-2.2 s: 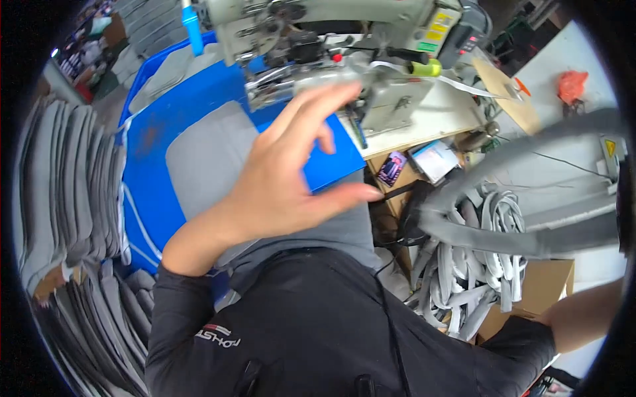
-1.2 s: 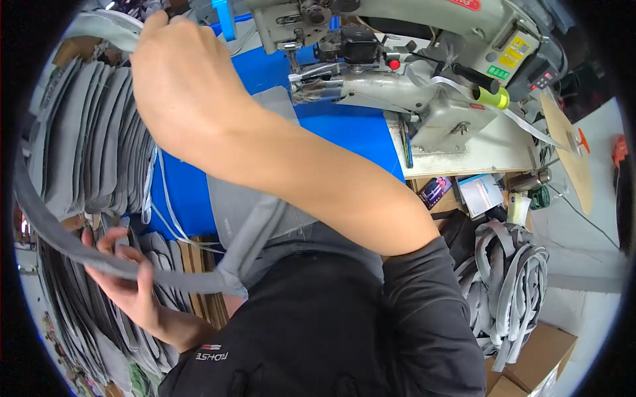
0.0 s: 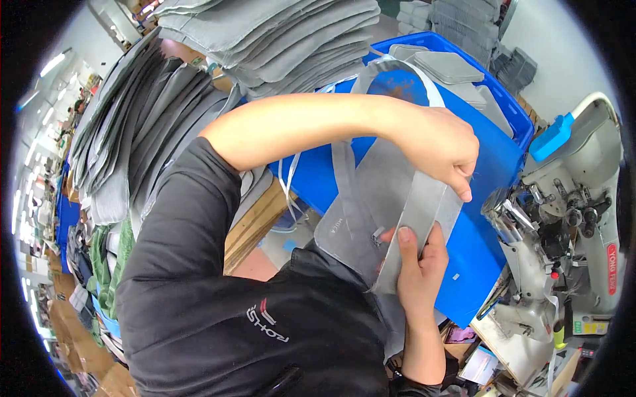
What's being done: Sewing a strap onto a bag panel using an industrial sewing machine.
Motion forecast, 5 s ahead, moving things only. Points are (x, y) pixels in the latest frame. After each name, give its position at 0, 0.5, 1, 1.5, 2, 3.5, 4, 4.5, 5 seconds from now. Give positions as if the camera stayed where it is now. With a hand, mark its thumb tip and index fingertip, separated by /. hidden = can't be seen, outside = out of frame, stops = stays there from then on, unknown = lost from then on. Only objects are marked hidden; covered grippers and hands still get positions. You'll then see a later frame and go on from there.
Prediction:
gray fabric strap loop: (422, 203) (411, 214) (415, 224) (441, 230) (381, 146) (434, 259) (437, 252) (470, 219) (488, 209)
gray bag panel: (383, 203) (383, 203) (386, 210) (406, 211) (419, 181) (402, 242) (396, 237) (412, 216) (435, 202)
left hand: (460, 204)/(432, 167) (433, 210)/(427, 195) (428, 211)/(428, 205) (454, 220)/(456, 204) (419, 246)/(421, 241) (446, 244)/(452, 223) (444, 239)/(455, 218) (488, 191)/(484, 178) (515, 158)/(520, 151)
right hand: (407, 227)/(402, 228) (407, 229)/(395, 236) (447, 235)/(448, 237) (457, 242)/(457, 236) (428, 283)/(442, 271) (450, 270)/(459, 268) (442, 272)/(451, 269) (475, 244)/(469, 242) (500, 220)/(494, 218)

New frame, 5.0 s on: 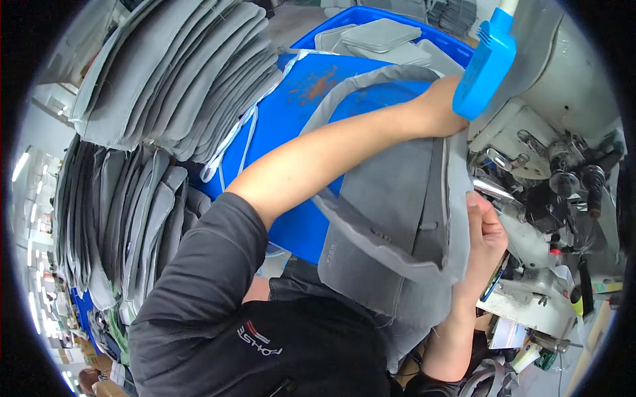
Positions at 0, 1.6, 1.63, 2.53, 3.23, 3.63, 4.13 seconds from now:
gray fabric strap loop: (455, 184) (425, 251) (425, 251) (425, 244) (426, 230) (448, 172) (420, 242)
gray bag panel: (393, 194) (399, 154) (399, 153) (395, 149) (396, 139) stops
left hand: (473, 111)/(477, 100) (418, 225)/(461, 207) (416, 223)/(461, 206) (427, 213)/(452, 199) (427, 200)/(457, 186) (417, 217)/(440, 216) (415, 226)/(435, 225)
right hand: (471, 196)/(463, 194) (451, 209)/(451, 215) (450, 208)/(451, 213) (462, 201)/(455, 193) (470, 189)/(457, 200) (466, 196)/(458, 199) (422, 207)/(430, 202)

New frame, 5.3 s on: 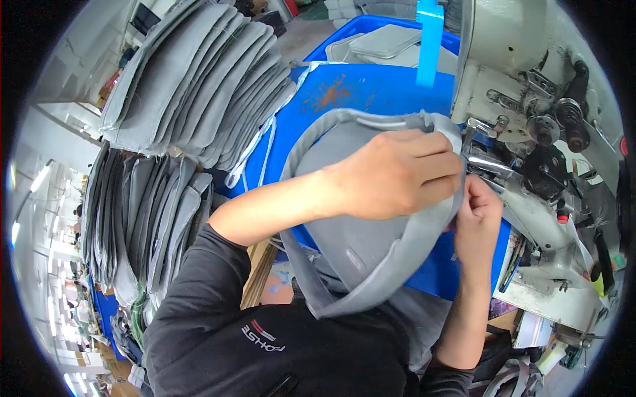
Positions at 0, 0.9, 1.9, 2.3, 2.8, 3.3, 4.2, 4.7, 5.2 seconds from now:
gray fabric strap loop: (417, 238) (439, 251) (447, 170) (450, 159) (448, 156) (446, 153) (433, 234) (442, 225) (441, 233)
gray bag panel: (363, 223) (349, 185) (368, 161) (374, 148) (377, 140) (356, 158) (372, 257) (376, 248) (379, 248)
left hand: (431, 198)/(453, 181) (429, 232)/(457, 201) (431, 232)/(454, 217) (436, 223)/(455, 213) (428, 214)/(449, 203) (428, 208)/(448, 197) (422, 193)/(459, 171) (428, 186)/(465, 161) (426, 197)/(463, 178)
right hand: (453, 179)/(446, 189) (467, 189)/(465, 172) (464, 194)/(458, 211) (454, 193)/(457, 204) (436, 189)/(444, 184) (428, 185)/(432, 180) (458, 184)/(457, 196) (468, 191)/(468, 175) (460, 201)/(464, 181)

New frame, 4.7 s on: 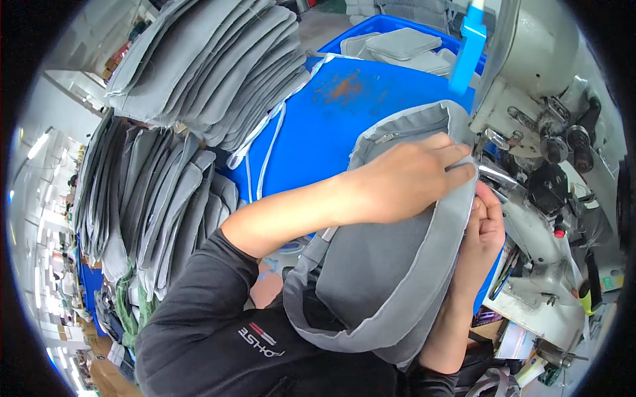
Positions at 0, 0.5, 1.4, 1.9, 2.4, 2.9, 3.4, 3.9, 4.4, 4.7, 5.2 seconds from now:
gray fabric strap loop: (444, 228) (443, 236) (415, 230) (453, 191) (446, 219) (459, 163) (462, 155) (460, 151) (460, 156) (458, 150) (425, 221)
gray bag panel: (378, 243) (381, 244) (382, 232) (404, 170) (411, 142) (419, 135) (420, 134) (419, 129) (422, 127) (409, 125) (389, 126)
left hand: (435, 189)/(473, 170) (432, 199)/(469, 185) (423, 193)/(461, 173) (425, 238)/(459, 221) (429, 197)/(467, 180) (435, 217)/(458, 204) (434, 210)/(451, 204) (440, 208)/(457, 198) (439, 209)/(457, 198) (440, 200)/(459, 191) (439, 203)/(459, 191)
right hand: (472, 199)/(473, 183) (463, 207)/(469, 189) (451, 180)/(445, 194) (450, 234)/(436, 243) (470, 194)/(454, 211) (456, 215)/(450, 231) (457, 197)/(452, 215) (450, 195)/(450, 205) (433, 192)/(435, 196) (435, 190)/(440, 190) (438, 190)/(435, 199)

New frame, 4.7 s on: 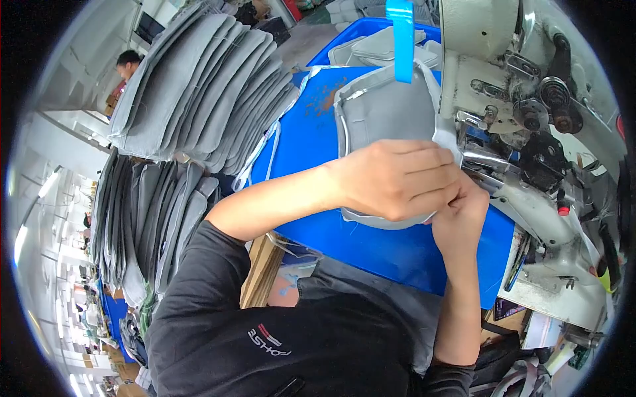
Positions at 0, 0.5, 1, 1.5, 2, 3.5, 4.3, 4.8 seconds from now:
gray fabric strap loop: (444, 139) (420, 218) (428, 233) (446, 226) (448, 204) (441, 212) (426, 178) (449, 155)
gray bag panel: (390, 124) (369, 129) (340, 177) (353, 166) (359, 154) (365, 133) (386, 111) (357, 139)
left hand: (432, 194)/(449, 182) (430, 198)/(448, 182) (428, 205)/(442, 186) (432, 198)/(457, 177) (429, 187)/(452, 167) (431, 182)/(452, 167) (415, 152)/(445, 138) (449, 182)/(445, 169)
right hand: (429, 184)/(434, 184) (431, 185)/(430, 194) (454, 197)/(451, 213) (463, 183)/(453, 198) (466, 181)/(452, 199) (468, 186)/(460, 205) (452, 165)/(445, 184) (437, 196)/(439, 208)

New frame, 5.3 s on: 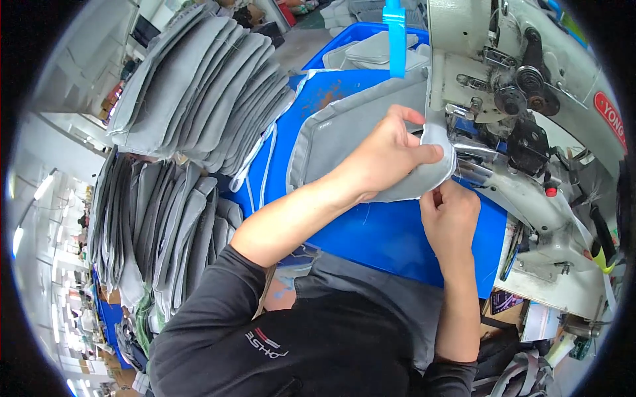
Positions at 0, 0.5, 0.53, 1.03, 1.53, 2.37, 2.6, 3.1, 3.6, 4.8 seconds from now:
gray fabric strap loop: (429, 171) (435, 135) (435, 135) (425, 174) (407, 202) (388, 221) (366, 230) (396, 236) (419, 233) (401, 236)
gray bag panel: (353, 134) (353, 141) (353, 141) (347, 149) (345, 162) (337, 230) (325, 239) (339, 248) (357, 244) (366, 244)
left hand: (442, 153)/(420, 124) (443, 152)/(421, 118) (445, 155)/(423, 118) (440, 148)/(421, 116) (437, 153)/(419, 113) (420, 179)/(430, 168) (423, 166)/(431, 144) (418, 196)/(437, 174) (426, 182)/(449, 168) (409, 170)/(441, 153)
right hand: (423, 186)/(433, 196) (425, 178)/(433, 188) (426, 177)/(433, 188) (427, 177)/(437, 185) (431, 185)/(436, 192) (439, 168)/(437, 188) (437, 163)/(438, 189) (434, 186)/(428, 195) (451, 175)/(443, 180) (429, 182)/(435, 177)

